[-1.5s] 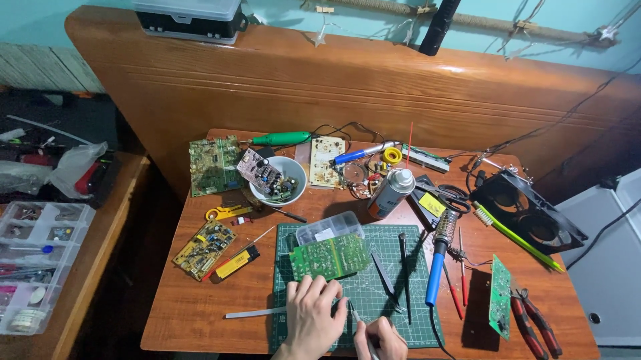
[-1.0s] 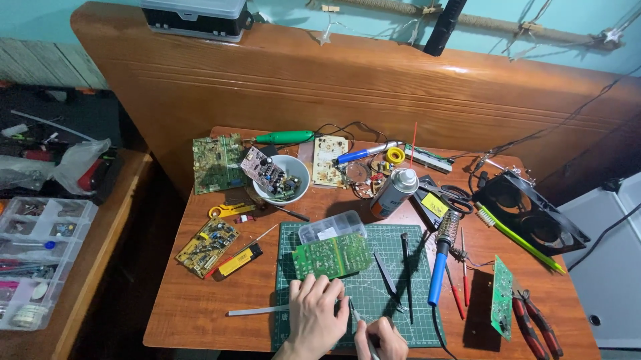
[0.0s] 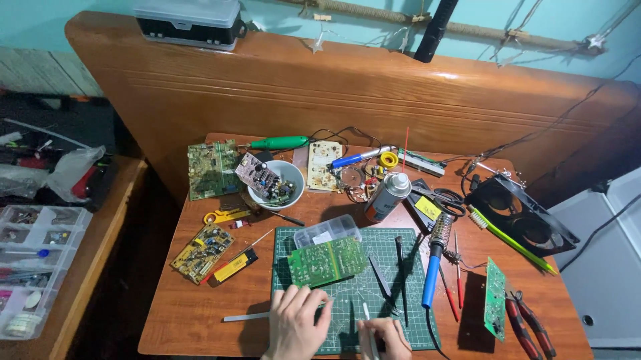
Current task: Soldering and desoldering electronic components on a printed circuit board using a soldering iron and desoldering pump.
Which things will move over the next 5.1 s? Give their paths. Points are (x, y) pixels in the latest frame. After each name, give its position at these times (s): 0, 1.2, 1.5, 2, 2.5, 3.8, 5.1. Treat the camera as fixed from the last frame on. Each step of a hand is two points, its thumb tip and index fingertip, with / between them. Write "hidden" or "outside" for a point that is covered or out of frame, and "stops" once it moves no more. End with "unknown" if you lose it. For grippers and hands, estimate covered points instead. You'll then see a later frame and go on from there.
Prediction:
green circuit board: (327, 262) (327, 262) (327, 262) (327, 262) (327, 262) (325, 262) (317, 272)
blue-handled soldering iron: (434, 264) (434, 264) (434, 264) (434, 264) (436, 264) (391, 298) (374, 312)
silver craft knife: (370, 330) (376, 295) (381, 287) (377, 281) stops
translucent white stick: (260, 316) (265, 326) (267, 324) (225, 330) stops
left hand: (329, 299)/(323, 304) (303, 305)/(302, 299) (311, 300)/(307, 294) (297, 307)/(307, 307) (309, 306)/(307, 297) (319, 289)/(298, 246) (303, 299)/(293, 257)
right hand: (360, 321)/(363, 329) (368, 312)/(369, 295) (382, 303)/(384, 289) (398, 283)/(418, 275) (401, 271)/(442, 252) (408, 314)/(400, 284) (375, 308)/(378, 317)

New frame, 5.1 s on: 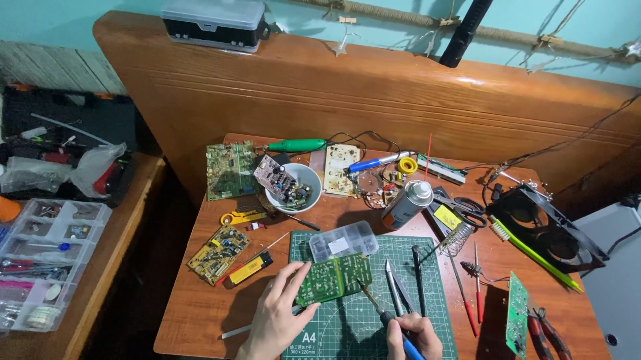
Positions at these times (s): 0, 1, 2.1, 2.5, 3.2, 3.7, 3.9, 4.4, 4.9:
right hand: (393, 320)/(395, 329) (394, 317)/(398, 321) (382, 320)/(387, 326) (394, 316)/(394, 322) (402, 316)/(400, 327) (399, 316)/(398, 328) (406, 315)/(403, 327) (391, 318)/(392, 324) (388, 320)/(389, 323)

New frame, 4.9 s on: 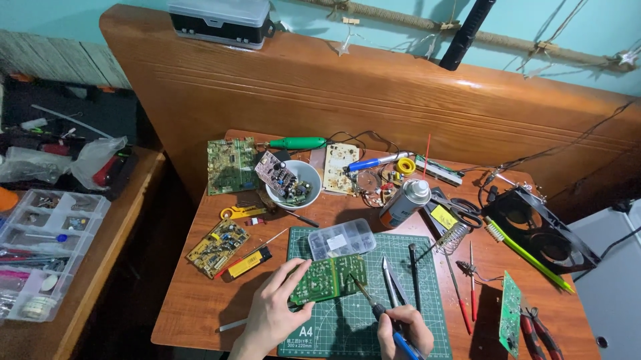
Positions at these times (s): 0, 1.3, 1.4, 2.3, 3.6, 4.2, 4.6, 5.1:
right hand: (385, 314)/(385, 317) (388, 309)/(388, 313) (391, 312)/(389, 317) (393, 314)/(393, 323) (393, 310)/(392, 320) (394, 313)/(394, 326) (389, 315)/(390, 327) (390, 320)/(389, 328)

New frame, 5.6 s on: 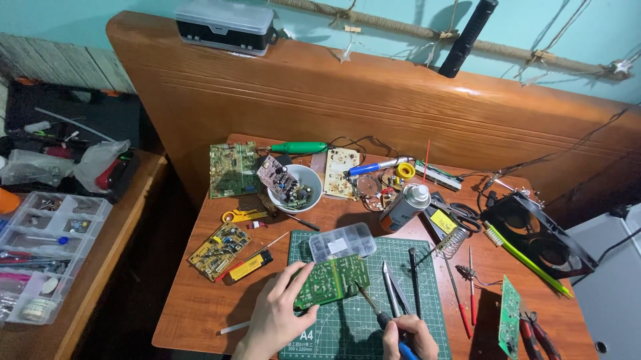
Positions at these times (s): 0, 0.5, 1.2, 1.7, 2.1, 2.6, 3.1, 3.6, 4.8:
blue-handled soldering iron: (387, 323) (387, 321) (394, 334) (398, 335) (392, 333) (395, 330) (396, 331) (393, 323) (389, 321)
left hand: (315, 305)/(313, 263) (313, 305)/(315, 267) (312, 303)/(311, 262) (316, 304)/(314, 265) (315, 304)/(314, 266) (314, 304)/(309, 259) (313, 304)/(311, 262) (314, 306)/(312, 263) (313, 305)/(309, 294)
right hand: (392, 320)/(391, 329) (391, 317)/(389, 325) (406, 329)/(406, 345) (410, 329)/(408, 348) (401, 326)/(401, 345) (409, 325)/(404, 338) (410, 325)/(408, 343) (406, 318)/(400, 328) (398, 316)/(394, 324)

